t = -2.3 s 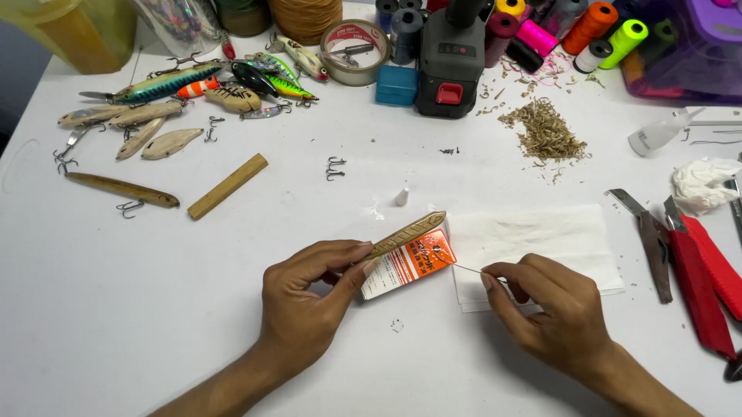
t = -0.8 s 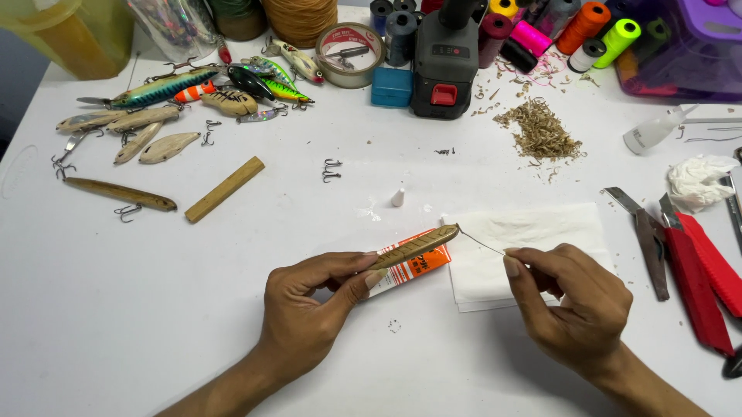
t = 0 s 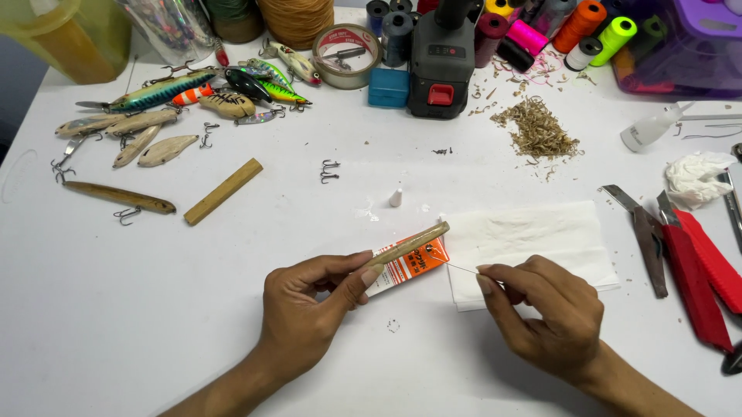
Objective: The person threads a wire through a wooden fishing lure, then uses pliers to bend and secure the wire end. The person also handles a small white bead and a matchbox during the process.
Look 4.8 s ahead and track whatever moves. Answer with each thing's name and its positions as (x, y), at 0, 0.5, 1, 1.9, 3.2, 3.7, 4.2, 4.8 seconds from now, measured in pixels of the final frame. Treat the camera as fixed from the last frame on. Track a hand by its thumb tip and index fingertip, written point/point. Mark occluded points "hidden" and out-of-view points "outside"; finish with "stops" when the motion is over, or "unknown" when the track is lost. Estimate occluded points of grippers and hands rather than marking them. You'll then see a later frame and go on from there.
thin bent metal wire: (458, 266) (459, 261) (453, 263) (472, 247) (474, 242) (473, 243) (470, 239) (468, 239)
left hand: (374, 275)/(373, 258) (355, 254)/(362, 246) (356, 255)/(363, 250) (364, 265)/(370, 249) (363, 264)/(369, 248) (362, 261)/(369, 248) stops
right hand: (487, 274)/(488, 272) (489, 269)/(487, 266) (483, 273)/(479, 269) (501, 260)/(501, 258) (505, 257)/(504, 255) (503, 260)/(503, 255) (499, 258)/(499, 256) (497, 257)/(498, 254)

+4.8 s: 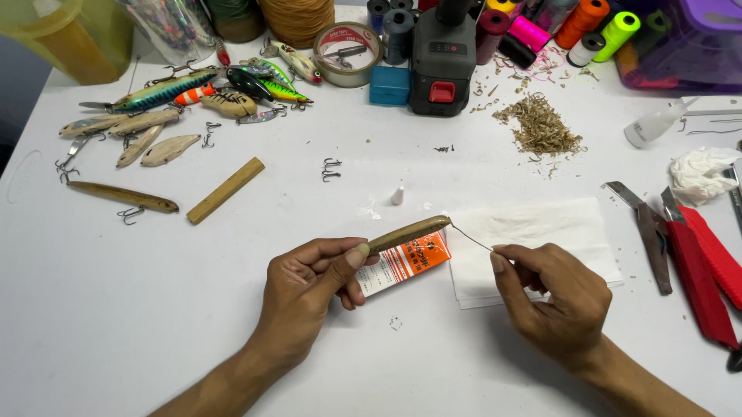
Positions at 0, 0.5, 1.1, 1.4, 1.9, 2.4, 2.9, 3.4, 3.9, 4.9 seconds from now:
thin bent metal wire: (471, 237) (455, 257) (456, 258) (466, 255) (464, 245) (454, 251) (463, 244) (454, 254) (469, 243) (456, 258)
left hand: (360, 256)/(370, 247) (348, 245)/(363, 247) (351, 248)/(362, 246) (352, 249)/(363, 247) (359, 254)/(369, 254) (358, 254)/(370, 254) (361, 254)/(373, 256) (360, 254)/(372, 256) (357, 251)/(371, 256) (352, 244)/(364, 258)
right hand: (500, 255)/(501, 252) (486, 264)/(485, 259) (485, 261)/(485, 259) (495, 262)/(495, 260) (493, 256)/(492, 252) (481, 261)/(483, 256) (493, 254)/(492, 249) (482, 261)/(482, 258) (499, 253)/(499, 250) (487, 265)/(483, 262)

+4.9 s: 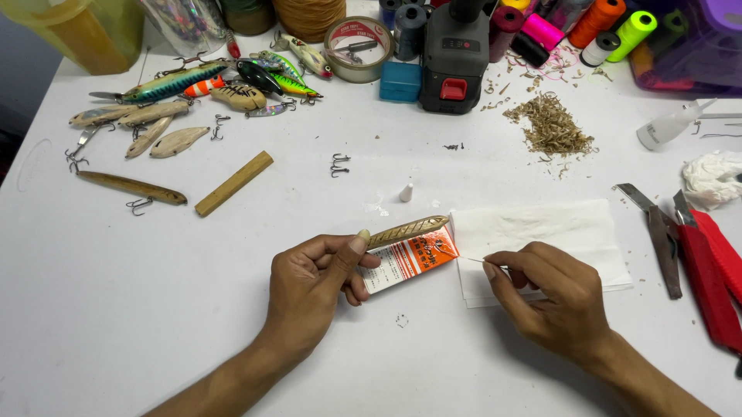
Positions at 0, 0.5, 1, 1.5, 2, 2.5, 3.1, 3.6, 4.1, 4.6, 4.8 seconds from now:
carved wooden fishing lure: (405, 232) (408, 238) (409, 238) (410, 239) (402, 233) (399, 236) (398, 238) (409, 247) (406, 247) (400, 240) (400, 239)
thin bent metal wire: (465, 257) (479, 241) (467, 246) (455, 253) (476, 250) (463, 258) (462, 258) (453, 255) (460, 252) (465, 260) (458, 263)
left hand: (361, 240)/(372, 255) (365, 246)/(377, 258) (366, 248)/(376, 257) (366, 249)/(377, 258) (358, 238)/(368, 263) (357, 234)/(360, 270) (358, 234)/(360, 274) (369, 249)/(368, 282) (367, 248)/(368, 281) (360, 239)/(360, 279) (358, 237)/(359, 280)
right hand: (496, 265)/(492, 261) (511, 253)/(511, 250) (493, 257)/(494, 254) (482, 263)/(485, 259) (511, 260)/(512, 261) (495, 266)/(492, 261) (492, 269)/(491, 262) (482, 267)/(485, 261) (489, 265)/(490, 258) (494, 270)/(494, 264) (489, 276)/(488, 267)

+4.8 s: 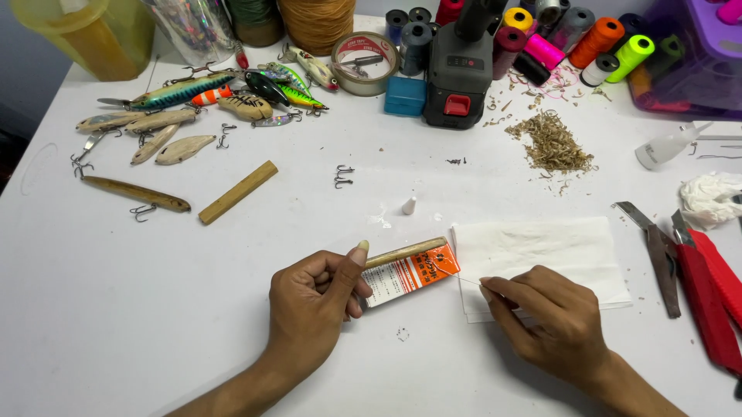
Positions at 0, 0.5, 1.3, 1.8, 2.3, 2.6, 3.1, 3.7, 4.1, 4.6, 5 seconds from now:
thin bent metal wire: (460, 277) (470, 269) (464, 265) (473, 263) (461, 276) (465, 274) (465, 270) (452, 271) (455, 269) (468, 270) (466, 274)
right hand: (490, 291)/(490, 282) (498, 283)/(501, 276) (492, 279)/(494, 274) (505, 279)/(507, 276) (491, 289)/(489, 284) (496, 288)/(496, 284) (496, 281)/(496, 275) (485, 285)/(484, 281) (486, 285)/(483, 281) (498, 284)/(499, 280) (497, 287)/(496, 282)

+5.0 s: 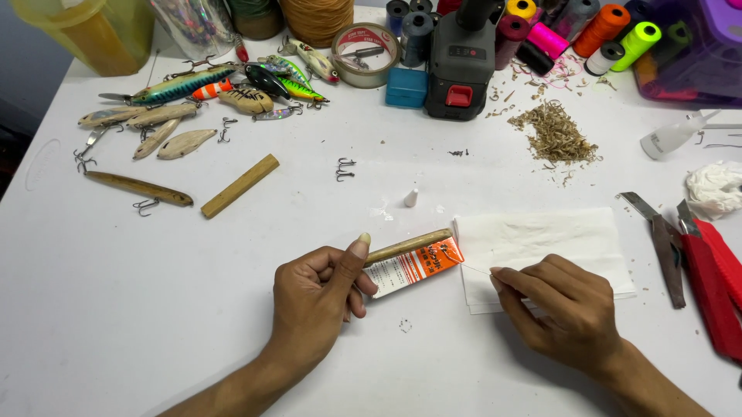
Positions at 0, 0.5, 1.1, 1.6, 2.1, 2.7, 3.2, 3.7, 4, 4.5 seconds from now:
thin bent metal wire: (468, 265) (475, 264) (481, 255) (482, 250) (470, 266) (466, 267) (477, 264) (471, 266) (467, 267) (475, 255)
right hand: (499, 278)/(498, 274) (509, 277)/(507, 272) (510, 269)/(511, 264) (512, 265)/(515, 260) (501, 277)/(500, 272) (496, 279)/(494, 274) (507, 273)/(505, 271) (502, 277)/(500, 273) (498, 281)/(495, 274) (506, 269)/(506, 265)

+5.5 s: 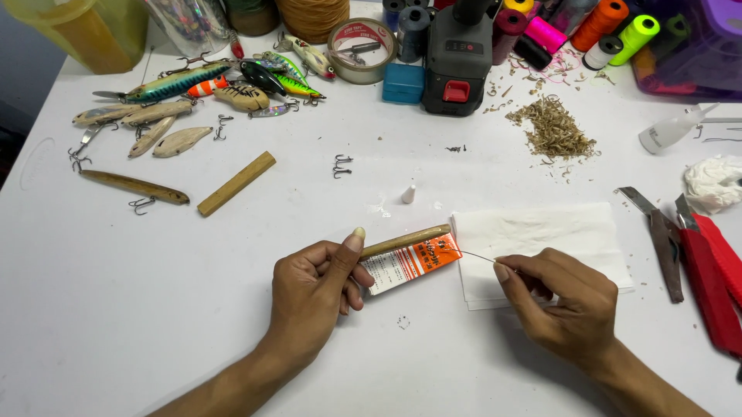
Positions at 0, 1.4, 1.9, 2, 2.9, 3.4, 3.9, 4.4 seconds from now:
carved wooden fishing lure: (403, 241) (413, 247) (416, 253) (415, 253) (415, 251) (417, 252) (417, 251) (413, 238)
thin bent metal wire: (473, 255) (491, 252) (484, 254) (484, 254) (486, 248) (493, 241) stops
left hand: (359, 236)/(365, 277) (365, 245)/(371, 284) (364, 256)/(382, 284) (365, 255)/(379, 287) (366, 255)/(380, 290) (365, 254)/(381, 281) (366, 256)/(380, 269) (368, 257)/(374, 245)
right hand: (502, 266)/(502, 262) (531, 266)/(529, 265) (521, 270)/(521, 268) (521, 270)/(521, 269) (519, 264)/(519, 263) (531, 257)/(528, 264) stops

